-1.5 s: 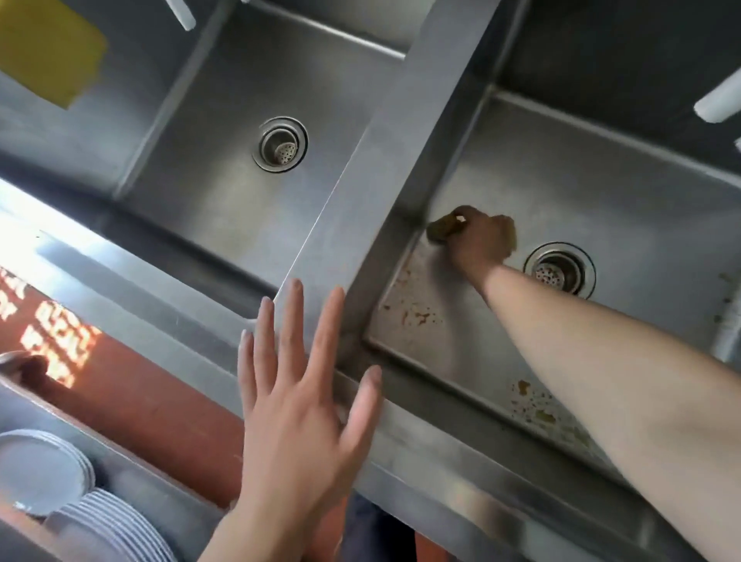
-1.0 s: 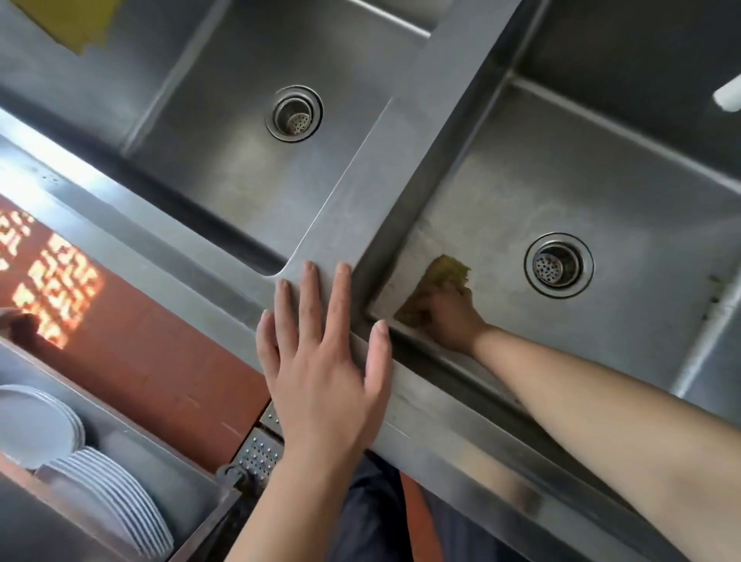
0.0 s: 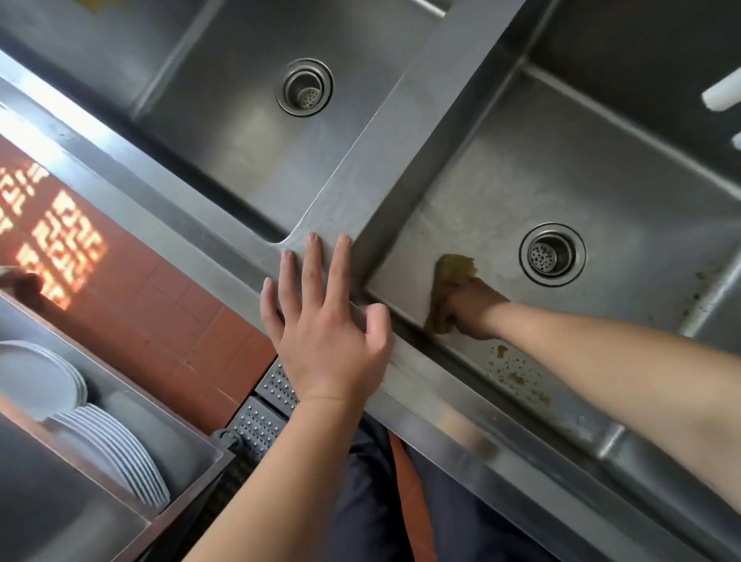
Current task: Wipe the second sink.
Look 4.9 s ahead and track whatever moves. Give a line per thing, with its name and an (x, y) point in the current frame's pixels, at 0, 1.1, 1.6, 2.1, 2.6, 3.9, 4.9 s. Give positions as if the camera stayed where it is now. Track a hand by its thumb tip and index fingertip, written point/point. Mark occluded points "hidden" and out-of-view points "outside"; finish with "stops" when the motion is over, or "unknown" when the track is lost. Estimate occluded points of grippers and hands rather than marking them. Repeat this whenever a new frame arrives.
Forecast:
yellow cleaning cloth: (447, 287) (502, 338) (492, 334) (507, 319) (533, 265) (625, 369) (522, 390)
left hand: (367, 303)/(341, 239) (408, 308)/(405, 235) (469, 335)/(480, 351) (465, 338)/(507, 355) (501, 307)/(552, 294) (589, 365)/(615, 361) (512, 356)/(512, 397)
right hand: (452, 320)/(434, 320) (574, 362)/(567, 339) (598, 417)/(580, 409) (585, 409)/(566, 416) (590, 417)/(572, 432) (717, 517)/outside (710, 515)/outside

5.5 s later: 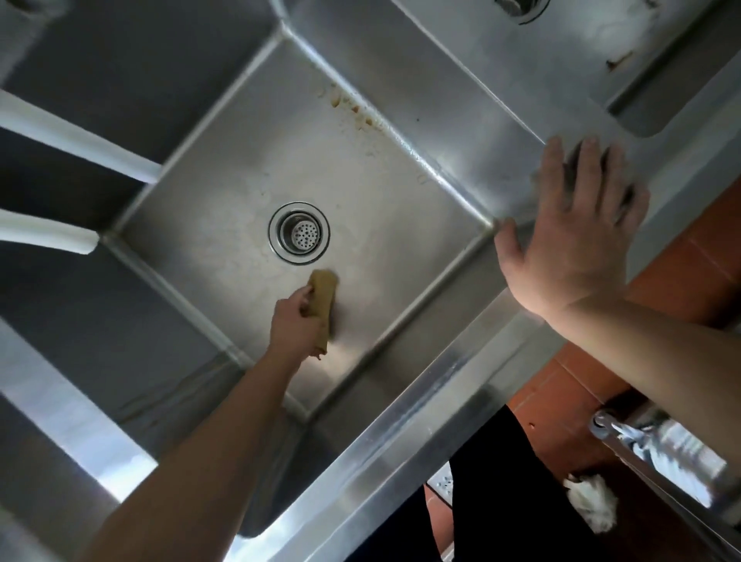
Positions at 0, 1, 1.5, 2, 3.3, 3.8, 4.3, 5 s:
yellow cleaning cloth: (321, 308) (362, 287) (379, 337) (366, 320) (274, 283) (435, 260) (337, 253) (338, 270)
left hand: (318, 319)/(314, 287) (333, 286)/(332, 253) (358, 354)/(355, 338) (306, 332)/(300, 304) (286, 365)/(259, 327) (299, 359)/(271, 322) (303, 360)/(272, 324) (315, 273)/(321, 240)
right hand: (510, 221)/(566, 139) (379, 271)/(377, 251) (396, 313)/(386, 315) (394, 317)/(386, 322) (288, 283)/(273, 277) (449, 273)/(438, 282) (344, 260)/(328, 266) (352, 264)/(311, 244)

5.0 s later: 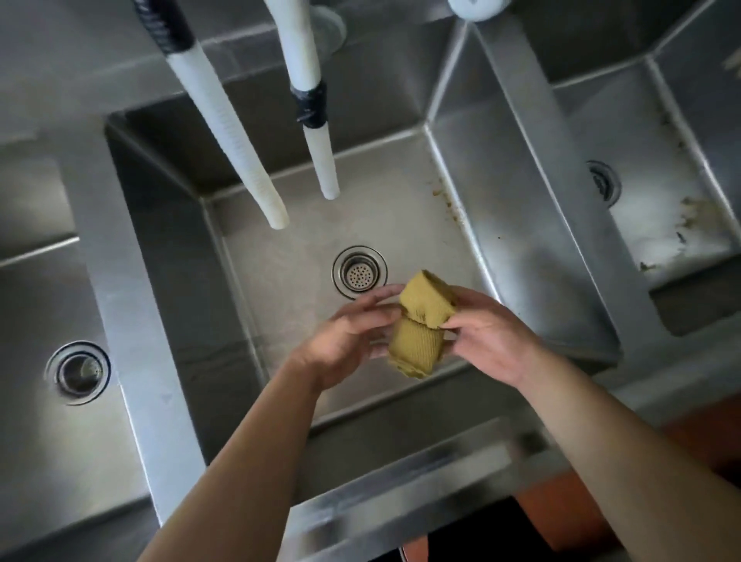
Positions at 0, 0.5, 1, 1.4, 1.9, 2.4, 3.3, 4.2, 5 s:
yellow cleaning cloth: (420, 324) (458, 316) (402, 253) (317, 176) (327, 154) (404, 143) (409, 150) (445, 234) (454, 311)
left hand: (402, 318)/(409, 294) (465, 305)/(462, 297) (396, 248)/(391, 235) (329, 188)/(311, 179) (329, 152)/(300, 155) (401, 144)/(387, 132) (427, 159)/(429, 142) (453, 254)/(470, 243) (452, 314)/(458, 299)
right hand: (436, 326)/(414, 296) (464, 277)/(454, 272) (508, 123)/(504, 81) (504, 131)/(504, 83) (507, 131)/(503, 82) (508, 128)/(503, 82) (509, 130)/(504, 80) (538, 218)/(529, 171) (567, 310)/(601, 252)

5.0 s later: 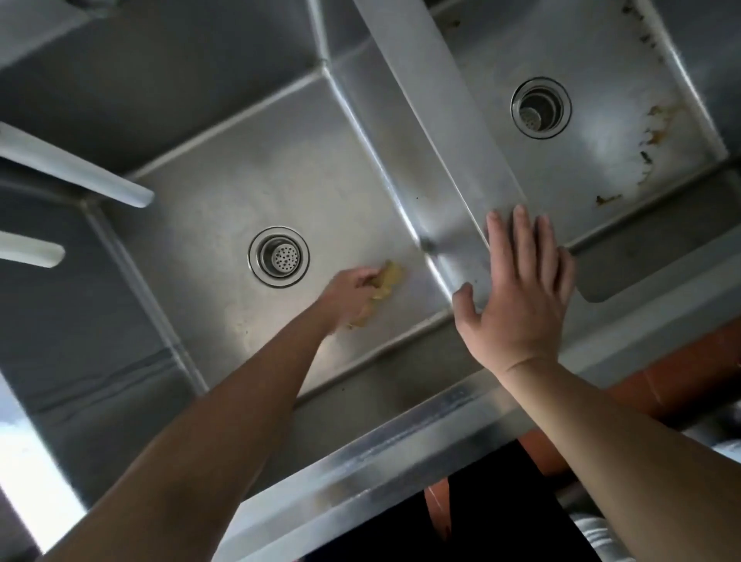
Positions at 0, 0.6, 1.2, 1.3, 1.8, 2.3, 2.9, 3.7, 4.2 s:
yellow cleaning cloth: (379, 287) (419, 291) (417, 303) (399, 308) (264, 304) (192, 353) (230, 335) (299, 260) (522, 266)
left hand: (376, 292)/(384, 272) (441, 300)/(443, 298) (423, 327)/(435, 312) (402, 335)/(416, 321) (263, 326)/(281, 318) (204, 367)/(197, 360) (245, 343)/(217, 347) (298, 269)/(278, 244) (513, 284)/(506, 228)
right hand: (469, 286)/(502, 213) (482, 284)/(505, 212) (476, 288)/(505, 212) (476, 289)/(504, 212) (477, 288)/(503, 213) (469, 292)/(504, 215) (470, 290)/(504, 215) (465, 294)/(503, 215) (567, 294)/(545, 236)

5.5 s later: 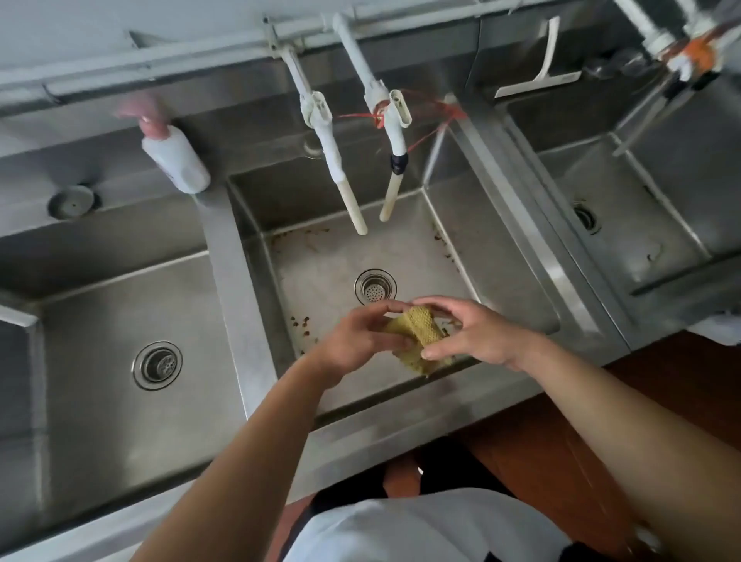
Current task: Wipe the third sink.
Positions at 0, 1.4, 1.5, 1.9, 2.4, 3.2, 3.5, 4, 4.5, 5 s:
yellow cleaning cloth: (418, 338) (379, 299) (381, 296) (383, 300) (384, 303) (386, 297) (394, 309) (378, 294) (395, 253) (360, 234)
left hand: (409, 347)/(415, 320) (380, 305)/(375, 297) (381, 299)/(376, 298) (380, 300)/(377, 299) (380, 304)/(383, 302) (380, 306)/(375, 287) (395, 323)/(391, 302) (355, 304)/(358, 299) (287, 260)/(261, 232) (269, 270)/(237, 238)
right hand: (419, 357)/(404, 306) (390, 300)/(379, 294) (387, 300)/(380, 296) (385, 301)/(386, 296) (388, 297)/(383, 300) (387, 297)/(390, 297) (389, 309)/(399, 309) (387, 288)/(384, 285) (398, 246)/(399, 248) (350, 256)/(363, 235)

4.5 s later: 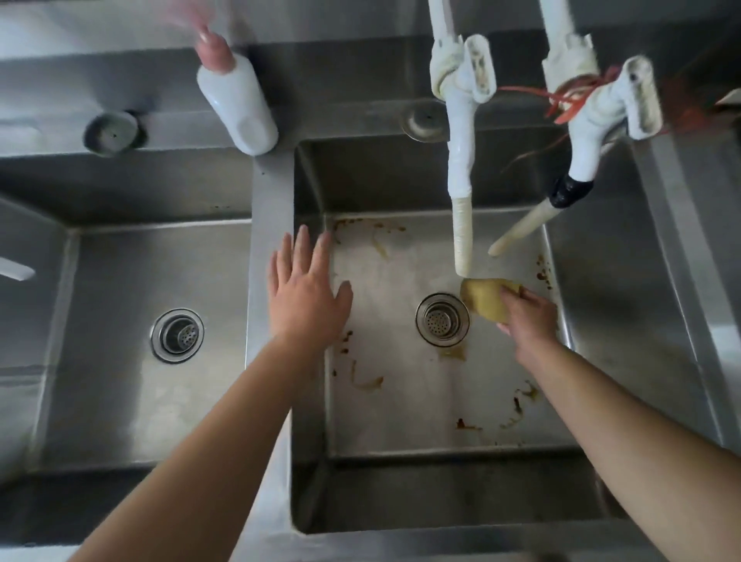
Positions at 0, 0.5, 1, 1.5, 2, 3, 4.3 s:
yellow cleaning cloth: (491, 298) (442, 247) (395, 228) (436, 242) (375, 219) (370, 351) (353, 274)
left hand: (345, 277)/(323, 230) (319, 283)/(289, 228) (312, 284)/(288, 231) (309, 285)/(287, 231) (315, 287)/(290, 230) (305, 288)/(288, 231) (312, 278)/(289, 230)
right hand: (497, 289)/(499, 294) (423, 272)/(446, 248) (368, 250)/(391, 224) (413, 266)/(430, 239) (349, 244)/(366, 218) (369, 344)/(352, 332) (335, 305)/(326, 288)

